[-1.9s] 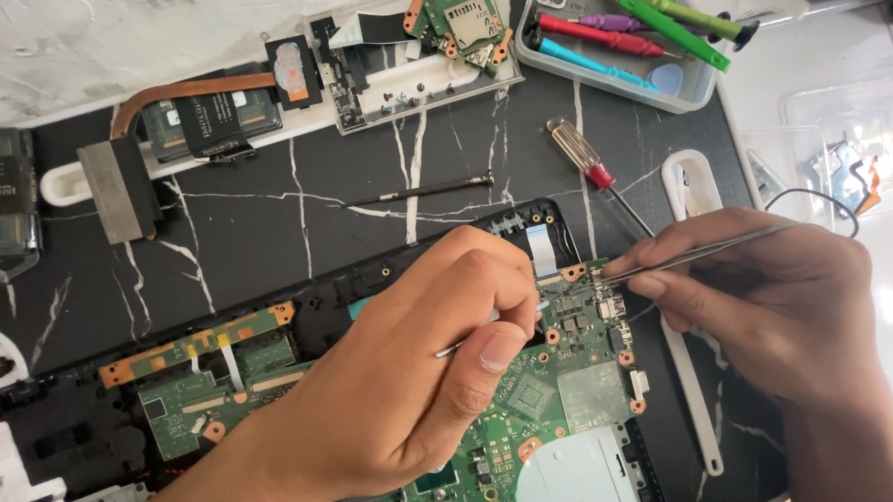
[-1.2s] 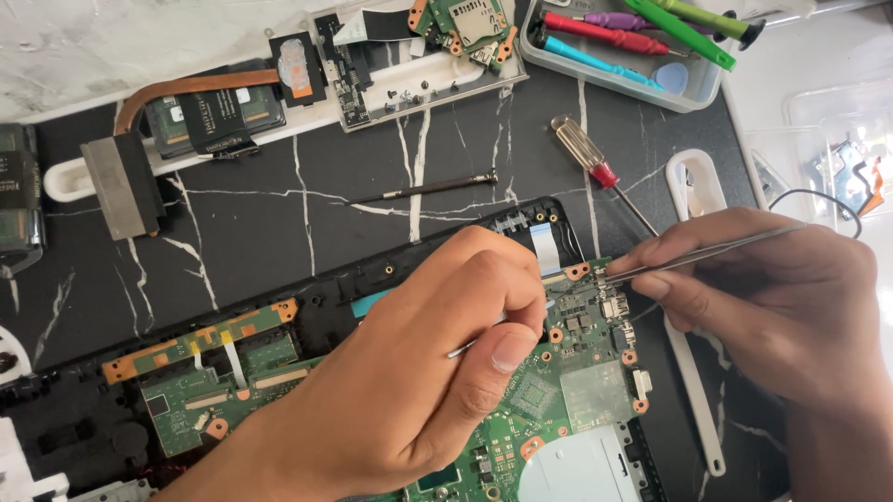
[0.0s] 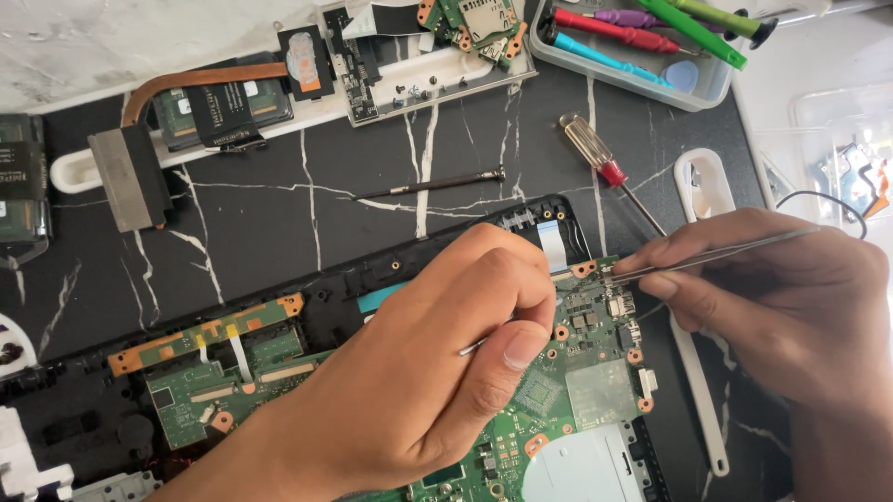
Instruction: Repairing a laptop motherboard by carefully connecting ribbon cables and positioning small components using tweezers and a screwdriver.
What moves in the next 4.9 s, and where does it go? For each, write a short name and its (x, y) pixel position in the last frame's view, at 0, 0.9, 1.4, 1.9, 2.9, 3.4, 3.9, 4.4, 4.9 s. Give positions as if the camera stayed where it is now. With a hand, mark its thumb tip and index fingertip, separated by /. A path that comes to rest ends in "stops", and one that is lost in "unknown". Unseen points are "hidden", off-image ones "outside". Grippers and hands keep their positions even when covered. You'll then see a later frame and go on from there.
metal tweezers: (713, 254) (709, 251) (707, 254) (702, 253) (705, 254) (708, 256) (711, 252) (707, 251) (723, 225)
thin silver blade tool: (512, 322) (506, 321) (503, 321) (504, 320) (503, 329) (504, 324) (504, 324) (502, 324) (463, 323)
left hand: (534, 328)/(544, 335) (526, 331)/(538, 325) (521, 329)/(533, 323) (521, 335)/(532, 328) (520, 344)/(532, 327) (518, 337)/(531, 324) (521, 335)/(533, 325) (518, 337)/(531, 332) (487, 332)/(511, 322)
right hand: (661, 289)/(668, 255) (668, 281)/(671, 250) (670, 280)/(672, 252) (663, 283)/(664, 255) (665, 284)/(666, 249) (671, 282)/(667, 250) (671, 283)/(667, 251) (666, 283)/(665, 248) (697, 243)/(692, 213)

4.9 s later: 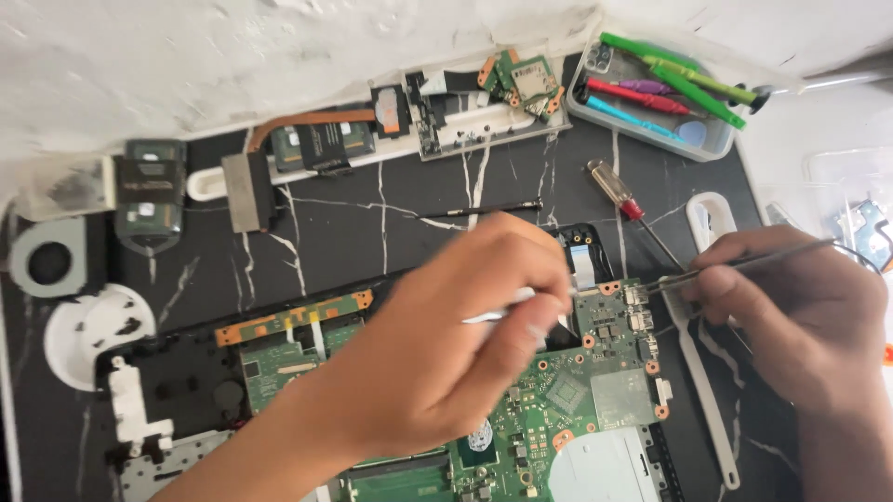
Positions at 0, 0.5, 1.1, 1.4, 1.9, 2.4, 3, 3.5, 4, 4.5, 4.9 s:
metal tweezers: (739, 264) (748, 203) (505, 91) (496, 95) (488, 105) (480, 108) (479, 114) (477, 113) (484, 109) (571, 99) (596, 144)
thin silver blade tool: (523, 304) (169, 258) (299, 139) (319, 131) (338, 139) (338, 146) (335, 147) (331, 149) (325, 146) (325, 145) (368, 178)
left hand: (540, 311)/(559, 304) (127, 250)/(204, 245) (300, 137)/(331, 148) (324, 132)/(351, 136) (342, 141)/(365, 150) (343, 144)/(365, 152) (338, 142)/(365, 152) (336, 144)/(359, 152) (327, 140)/(357, 150) (327, 139)/(359, 152) (377, 176)/(394, 189)
right hand: (716, 279)/(711, 252) (728, 205)/(707, 201) (498, 122)/(487, 95) (491, 125)/(477, 102) (479, 136)/(465, 113) (473, 136)/(458, 112) (472, 137)/(460, 115) (470, 138)/(458, 119) (478, 133)/(462, 109) (548, 121)/(542, 95) (576, 173)/(569, 147)

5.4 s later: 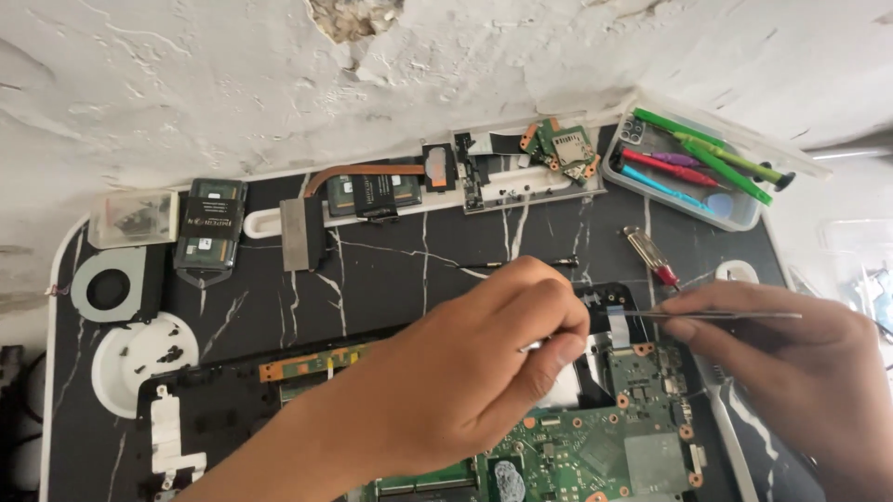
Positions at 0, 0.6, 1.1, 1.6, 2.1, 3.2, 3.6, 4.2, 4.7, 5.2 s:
metal tweezers: (709, 315) (738, 370) (753, 389) (747, 392) stops
thin silver blade tool: (557, 337) (604, 386) (613, 406) (611, 405) (606, 405) (608, 410) (604, 409) stops
left hand: (553, 354)/(568, 356) (609, 406)/(624, 399) (625, 422)/(642, 411) (623, 418)/(636, 416) (622, 416)/(634, 415) (621, 423)/(636, 417) (617, 424)/(629, 418) (612, 426)/(629, 418) (616, 428)/(632, 419) (619, 430)/(631, 421)
right hand: (681, 338)/(673, 313) (710, 391)/(708, 363) (713, 410)/(707, 386) (712, 412)/(711, 389) (721, 412)/(721, 387) (710, 414)/(711, 389) (719, 416)/(719, 390) stops

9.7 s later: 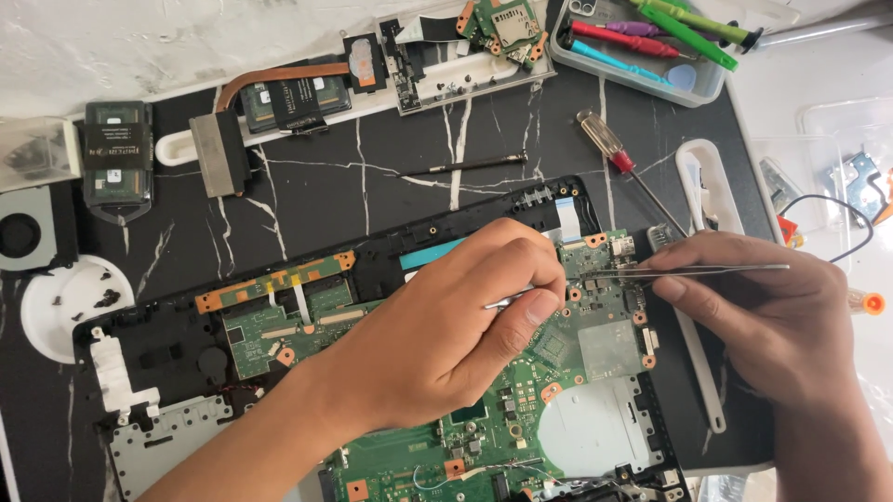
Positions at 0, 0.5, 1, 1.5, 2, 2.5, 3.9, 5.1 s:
thin silver blade tool: (532, 293) (515, 282) (514, 279) (517, 278) (517, 279) (517, 278) (474, 249) (513, 277)
left hand: (544, 302)/(555, 301) (523, 279)/(540, 297) (521, 278)/(537, 294) (523, 279)/(539, 293) (522, 280)/(537, 294) (521, 276)/(537, 293) (490, 268)/(501, 249) (512, 294)/(529, 275)

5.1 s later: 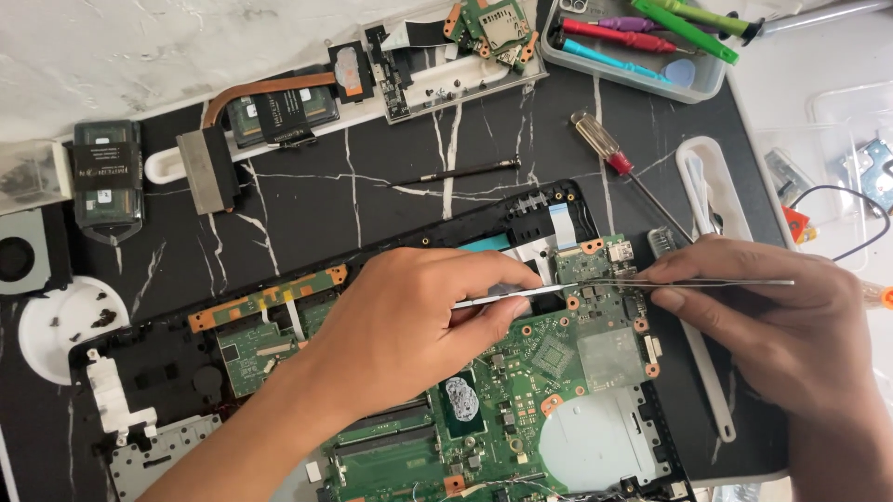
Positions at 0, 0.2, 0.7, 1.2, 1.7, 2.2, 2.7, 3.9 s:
thin silver blade tool: (513, 294) (515, 293) (517, 295) (515, 296) (500, 282) (497, 287) stops
left hand: (512, 313)/(530, 292) (512, 312)/(529, 291) (514, 312)/(529, 293) (516, 312)/(531, 294) (504, 298)/(515, 281) stops

